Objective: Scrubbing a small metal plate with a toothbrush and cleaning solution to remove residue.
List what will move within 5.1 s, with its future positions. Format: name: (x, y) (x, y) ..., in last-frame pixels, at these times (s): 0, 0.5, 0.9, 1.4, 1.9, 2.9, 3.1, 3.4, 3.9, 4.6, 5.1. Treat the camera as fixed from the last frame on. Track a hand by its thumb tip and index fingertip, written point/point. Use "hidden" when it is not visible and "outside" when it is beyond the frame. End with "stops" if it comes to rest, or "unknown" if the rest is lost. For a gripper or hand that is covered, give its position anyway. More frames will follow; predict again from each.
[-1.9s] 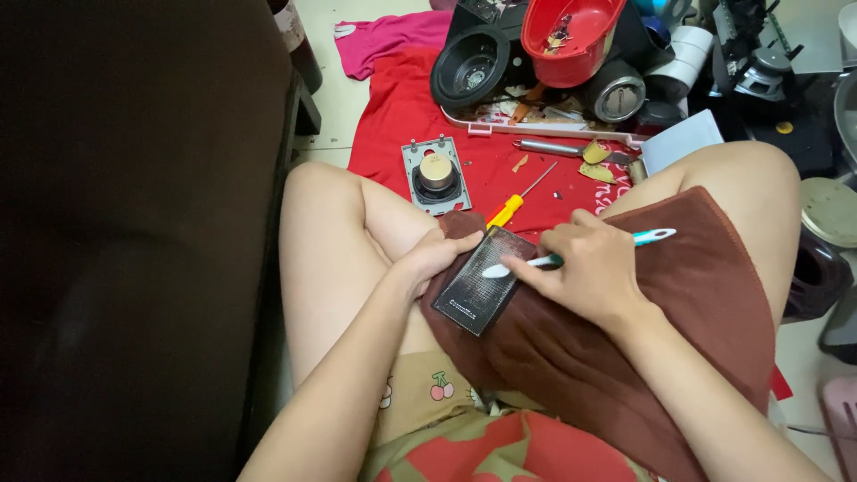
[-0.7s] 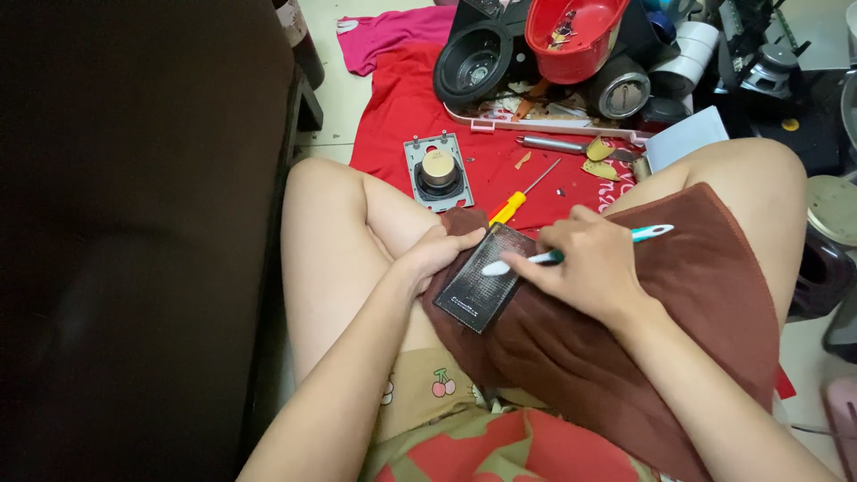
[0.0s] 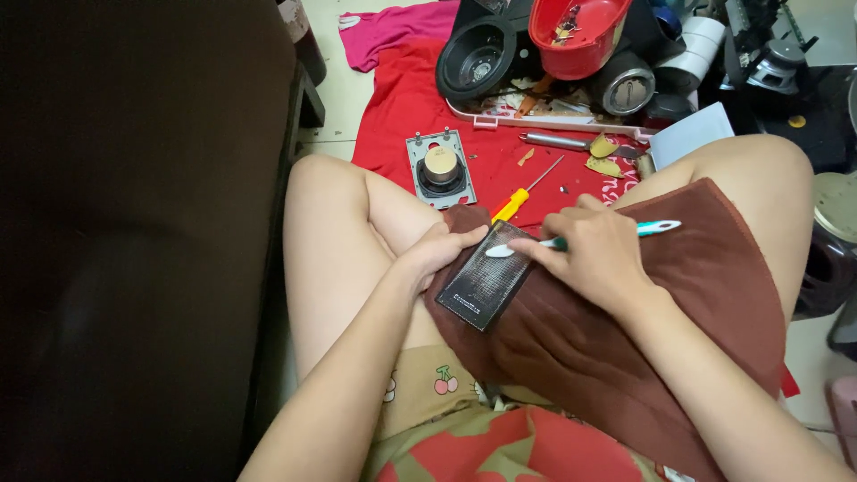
white and teal toothbrush: (583, 238) (567, 250) (558, 252) (575, 238) (583, 227) (573, 236) (577, 234) (593, 243) (590, 265) (574, 268) (585, 262)
left hand: (485, 225)/(465, 231) (485, 224)/(465, 233) (484, 215)/(468, 232) (465, 200)/(462, 224) (467, 198)/(467, 222) (454, 179)/(499, 208) (456, 182)/(493, 207) (464, 198)/(474, 221) (480, 214)/(494, 234) (490, 205)/(508, 230) (490, 206)/(508, 230)
right hand: (516, 244)/(554, 243) (503, 263)/(538, 258) (502, 259)/(530, 258) (524, 232)/(543, 238) (532, 216)/(551, 224) (525, 222)/(533, 224) (529, 215)/(539, 222) (536, 234)/(557, 235) (535, 257)/(558, 259) (523, 258)/(544, 265) (534, 250)/(555, 255)

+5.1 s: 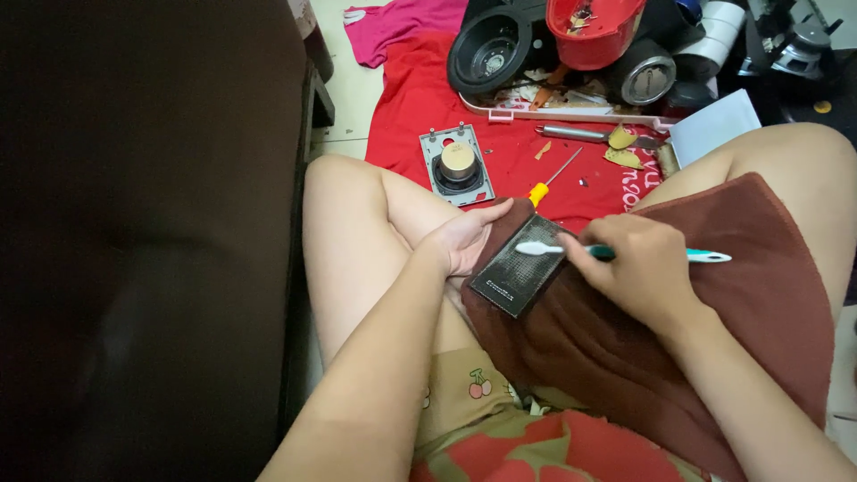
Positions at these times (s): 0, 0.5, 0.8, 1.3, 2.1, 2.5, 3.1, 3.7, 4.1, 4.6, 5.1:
white and teal toothbrush: (621, 253) (604, 263) (604, 261) (608, 261) (613, 256) (610, 256) (612, 256) (616, 256) (629, 239) (606, 260) (601, 258)
right hand: (567, 242)/(589, 247) (551, 257)/(568, 260) (551, 254)/(574, 262) (554, 251)/(577, 259) (559, 243)/(582, 253) (556, 243)/(582, 251) (556, 244)/(584, 251) (557, 248)/(587, 260) (571, 224)/(594, 229) (546, 265)/(566, 253) (552, 255)/(564, 249)

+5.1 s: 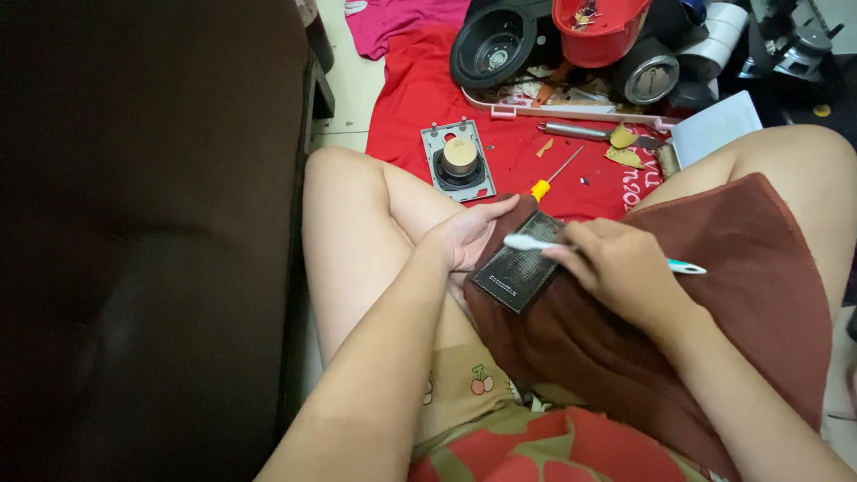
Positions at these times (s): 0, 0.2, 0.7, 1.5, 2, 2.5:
white and teal toothbrush: (604, 256) (597, 265) (612, 254) (605, 270) (743, 215) outside
right hand: (555, 252)/(567, 246) (543, 264)/(559, 258) (555, 243)/(576, 245) (548, 264)/(566, 263) (706, 204)/(701, 198) outside

